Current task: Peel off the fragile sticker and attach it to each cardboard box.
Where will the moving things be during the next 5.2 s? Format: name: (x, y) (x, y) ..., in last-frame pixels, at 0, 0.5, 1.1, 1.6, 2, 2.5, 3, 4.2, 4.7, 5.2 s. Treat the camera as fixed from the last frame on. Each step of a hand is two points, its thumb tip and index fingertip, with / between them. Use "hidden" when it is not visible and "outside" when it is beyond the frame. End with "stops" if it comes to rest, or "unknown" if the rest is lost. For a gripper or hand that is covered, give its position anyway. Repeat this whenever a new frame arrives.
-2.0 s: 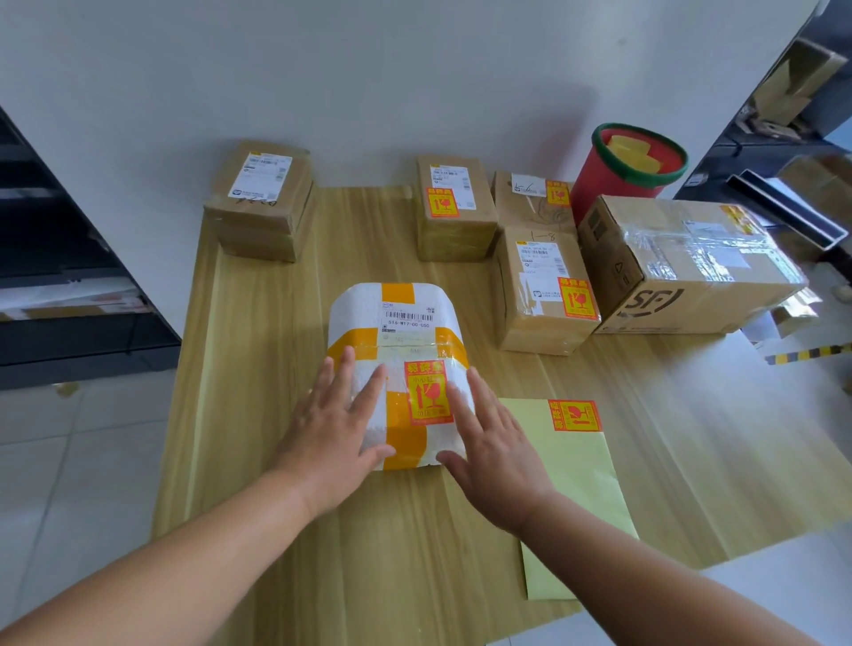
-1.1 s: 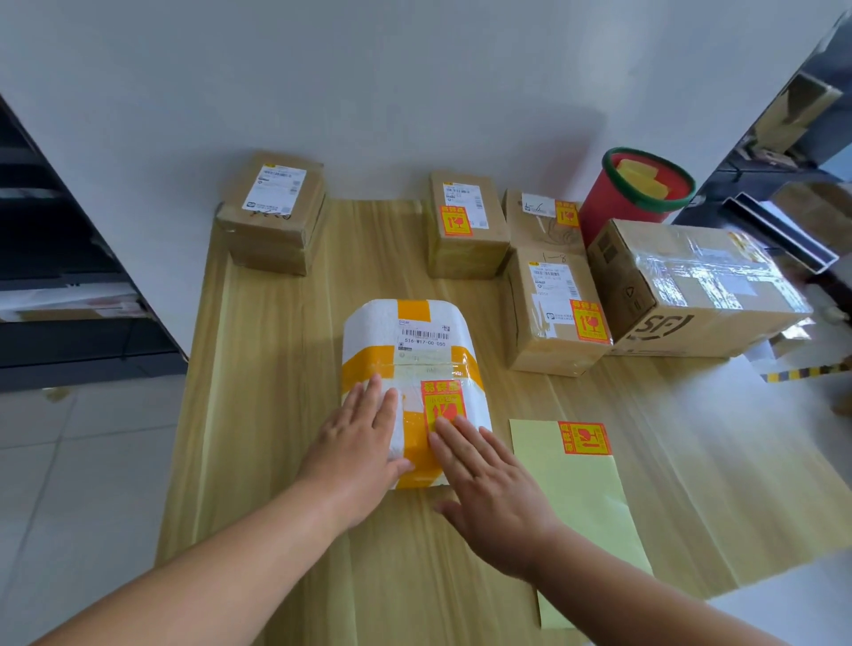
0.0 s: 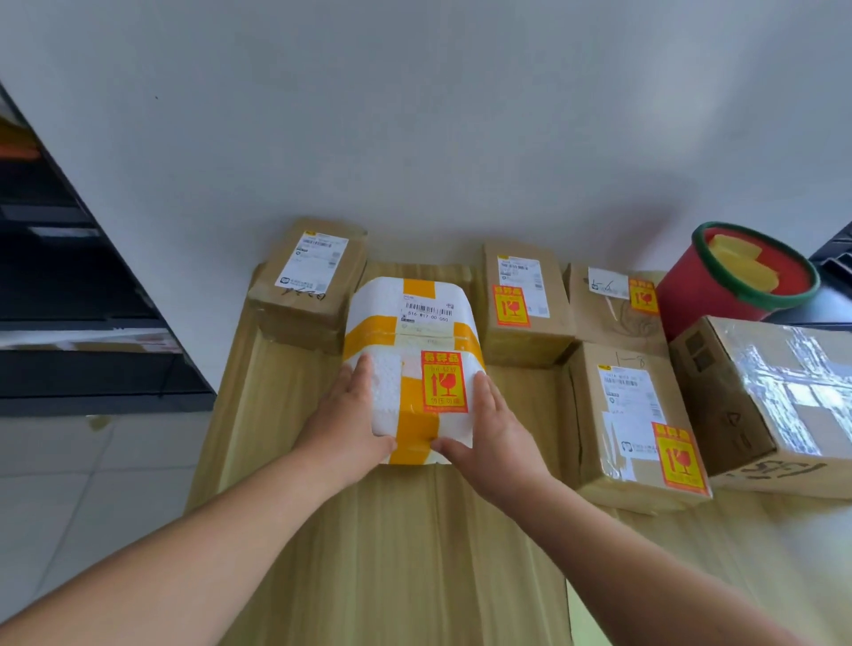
white foam box with orange tape: (413, 365) (418, 316) (421, 288) (419, 299) stops
small cardboard box with black handwriting: (309, 280) (309, 280) (309, 280) (317, 273) (300, 319) (296, 432) (405, 582) (420, 619) stops
yellow sticker backing sheet: (580, 623) (580, 623) (580, 623) (580, 623) (580, 623) (580, 623) (580, 623) outside outside outside
red and yellow fragile sticker: (664, 602) (664, 602) (664, 602) (664, 602) (664, 602) (664, 602) (664, 602) (666, 601) (709, 561) (769, 590)
left hand: (398, 433)/(365, 341) (399, 363)/(384, 301) (392, 322)/(377, 273) (350, 305)/(283, 266) (339, 352)/(263, 316) (301, 503)/(252, 453) outside/(338, 591) outside outside outside
right hand: (429, 433)/(476, 363) (432, 361)/(465, 303) (407, 330)/(433, 279) (361, 329)/(379, 279) (337, 358)/(353, 309) (344, 533)/(328, 503) outside outside outside outside

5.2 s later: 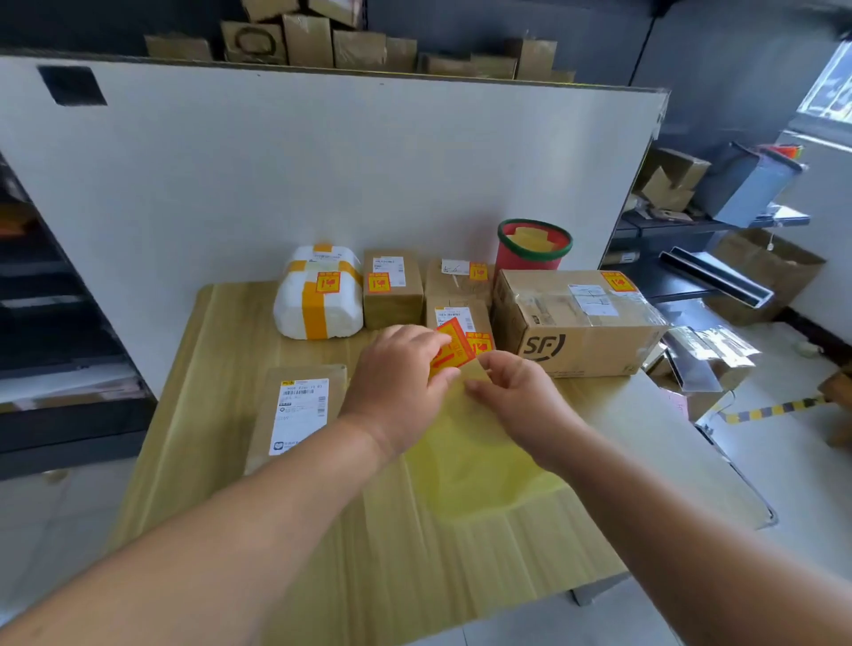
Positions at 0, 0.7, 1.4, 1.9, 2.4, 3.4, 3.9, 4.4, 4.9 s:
yellow sticker backing sheet: (475, 446) (406, 447) (393, 448) (415, 455) (459, 507) (398, 509) stops
red and yellow fragile sticker: (451, 345) (426, 345) (413, 355) (391, 371) (378, 374) (338, 390) (336, 382) (356, 441) (342, 451)
left hand: (457, 366)/(447, 335) (412, 345)/(412, 343) (395, 345)/(400, 353) (354, 347)/(361, 357) (349, 378)/(353, 376) (289, 402)/(288, 399) (277, 395)/(282, 383) (267, 430)/(277, 416) (281, 441)/(288, 429)
right hand: (466, 381)/(454, 377) (408, 353)/(407, 371) (398, 364)/(399, 368) (440, 400)/(439, 404) (481, 448)/(478, 451) (335, 392)/(334, 396) (327, 382)/(324, 385) (349, 435)/(348, 438) (336, 439)/(333, 446)

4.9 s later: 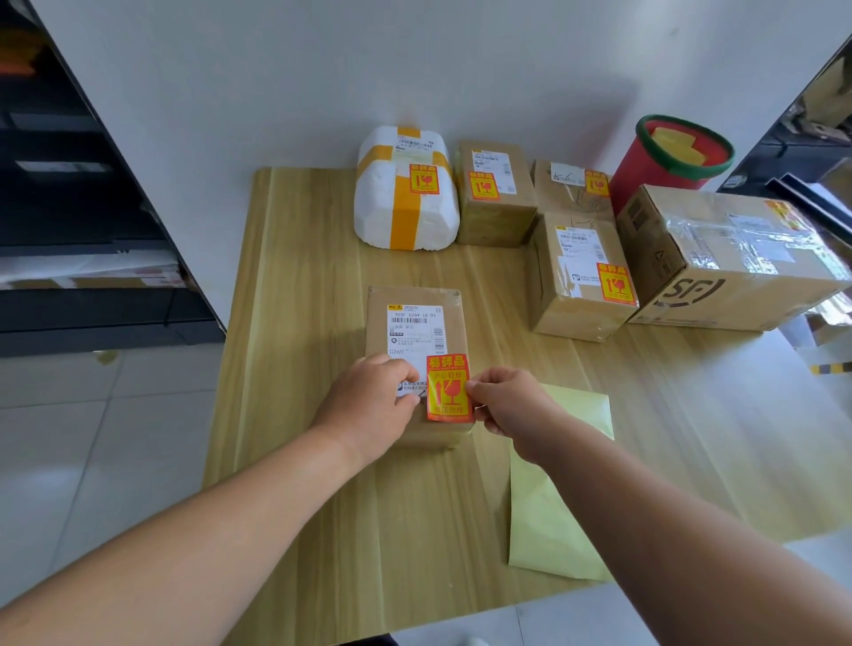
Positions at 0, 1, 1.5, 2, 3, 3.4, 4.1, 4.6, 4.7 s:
small cardboard box with black handwriting: (418, 360) (418, 360) (418, 360) (418, 360) (418, 360) (418, 360) (421, 366) (478, 344) (498, 335)
red and yellow fragile sticker: (449, 388) (392, 384) (392, 386) (396, 389) (392, 381) (390, 385) (387, 388) (437, 363) (453, 356)
left hand: (412, 384)/(414, 368) (357, 387)/(369, 359) (370, 388)/(376, 356) (374, 387)/(375, 353) (379, 428)/(383, 405) (371, 446)/(374, 419) (404, 422)/(351, 355) (469, 399)/(448, 365) (491, 393)/(473, 363)
right hand: (468, 385)/(467, 393) (410, 376)/(404, 383) (411, 378)/(406, 385) (410, 377)/(423, 373) (410, 433)/(408, 400) (423, 457)/(411, 419) (439, 423)/(468, 359) (501, 401)/(536, 336) (523, 392)/(555, 325)

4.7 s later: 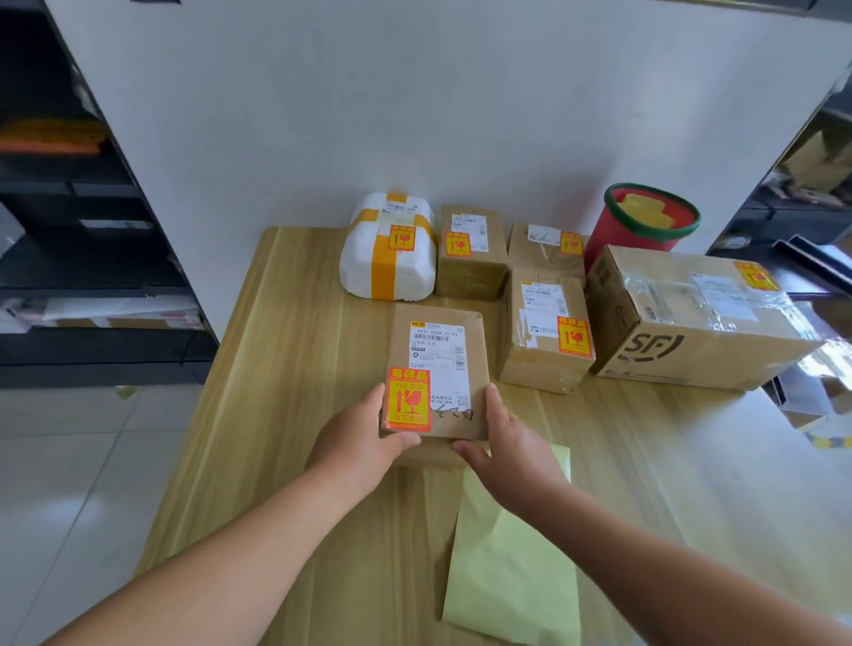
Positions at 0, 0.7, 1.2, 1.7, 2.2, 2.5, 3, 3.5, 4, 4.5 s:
small cardboard box with black handwriting: (437, 380) (463, 323) (480, 317) (485, 314) (491, 306) stops
red and yellow fragile sticker: (407, 400) (444, 328) (460, 324) (470, 324) stops
large SF cardboard box: (699, 318) (699, 318) (699, 318) (699, 318) (699, 318) (699, 318) (699, 318) (699, 318) (673, 324) (669, 325)
small cardboard box with torn white label: (547, 329) (547, 329) (554, 323) (553, 314) (562, 313) stops
small cardboard box with short scribbled label: (547, 248) (547, 248) (547, 248) (547, 248) (547, 248) (542, 237) (528, 242) (532, 236) stops
left hand: (417, 432)/(405, 404) (450, 345)/(443, 319) (470, 344)/(451, 298) (483, 343)/(457, 296) (529, 274)/(501, 230) (523, 263)/(505, 224) (519, 262)/(495, 237) (549, 264)/(525, 231) (688, 323)/(631, 269) (686, 336)/(630, 272)
right hand: (452, 434)/(489, 372) (481, 349)/(499, 309) (563, 354)/(555, 308) (581, 343)/(558, 302) (553, 244)/(562, 222) (541, 234)/(561, 221) (526, 249)/(549, 235) (556, 234)/(563, 215) (734, 289)/(755, 277) (773, 317)/(791, 333)

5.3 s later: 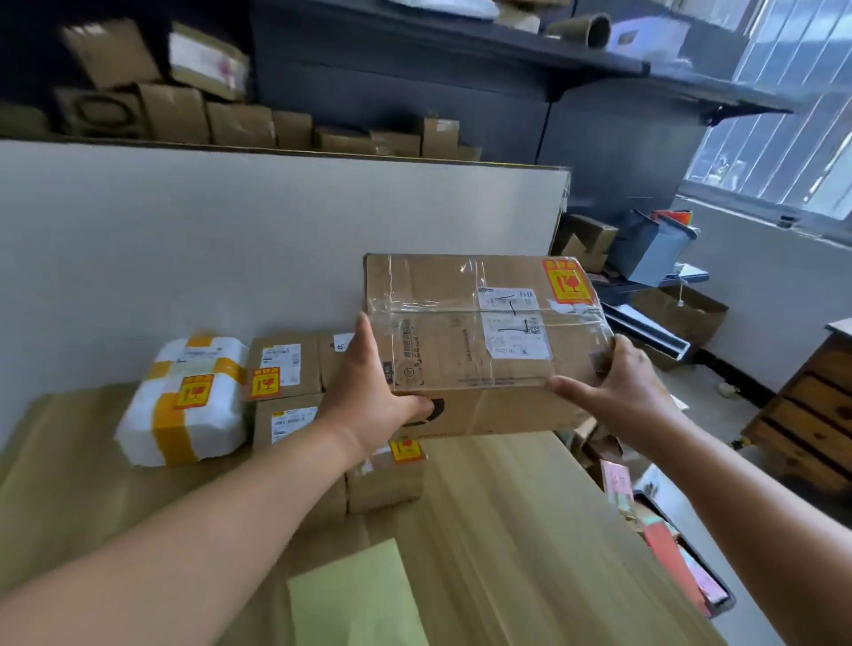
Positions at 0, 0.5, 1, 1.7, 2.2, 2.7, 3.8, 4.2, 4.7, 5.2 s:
yellow sticker backing sheet: (355, 599) (355, 599) (355, 599) (355, 599) (355, 599) (355, 599) (355, 599) (364, 639) (386, 542) (452, 445)
large SF cardboard box: (486, 344) (190, 331) (97, 497) (145, 511) (162, 489) (134, 484) stops
left hand: (435, 398)/(360, 303) outside outside outside outside outside outside/(345, 582) outside (381, 517)/(349, 545) (445, 391)/(429, 414)
right hand: (544, 382)/(590, 348) (187, 405)/(276, 335) (56, 575)/(167, 492) (155, 555)/(220, 480) (178, 524)/(220, 446) (156, 522)/(207, 444) outside/(393, 588) outside/(386, 588) (424, 527)/(415, 488) (494, 384)/(489, 393)

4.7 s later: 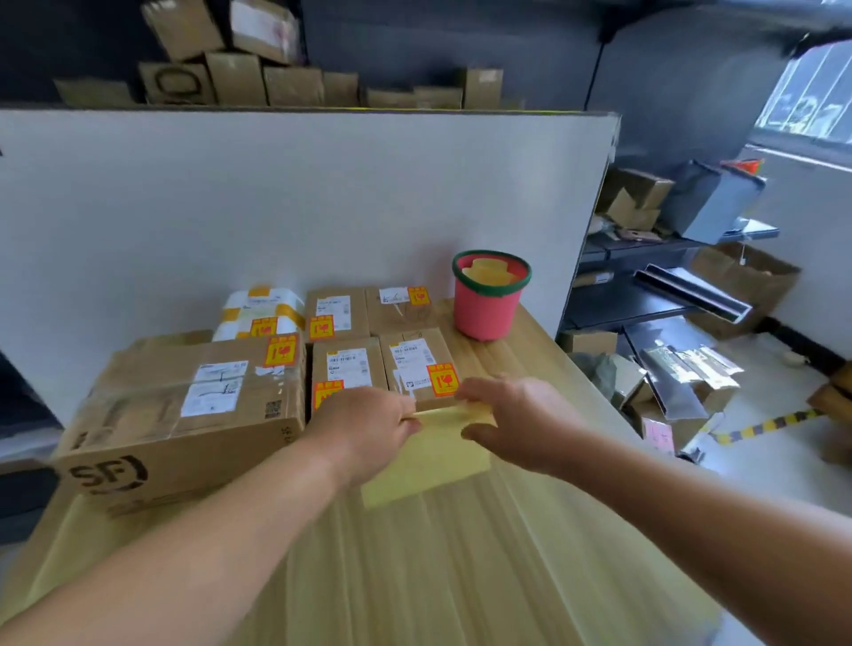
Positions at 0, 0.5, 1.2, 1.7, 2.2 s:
yellow sticker backing sheet: (426, 453) (492, 367) (525, 276) (495, 267) (477, 283)
left hand: (422, 415)/(395, 432) (478, 316)/(464, 335) (458, 266)/(449, 285) (473, 273)/(466, 256) (465, 286)/(457, 264)
right hand: (459, 426)/(451, 396) (524, 311)/(520, 321) (558, 246)/(560, 255) (530, 239)/(511, 238) (494, 273)/(480, 257)

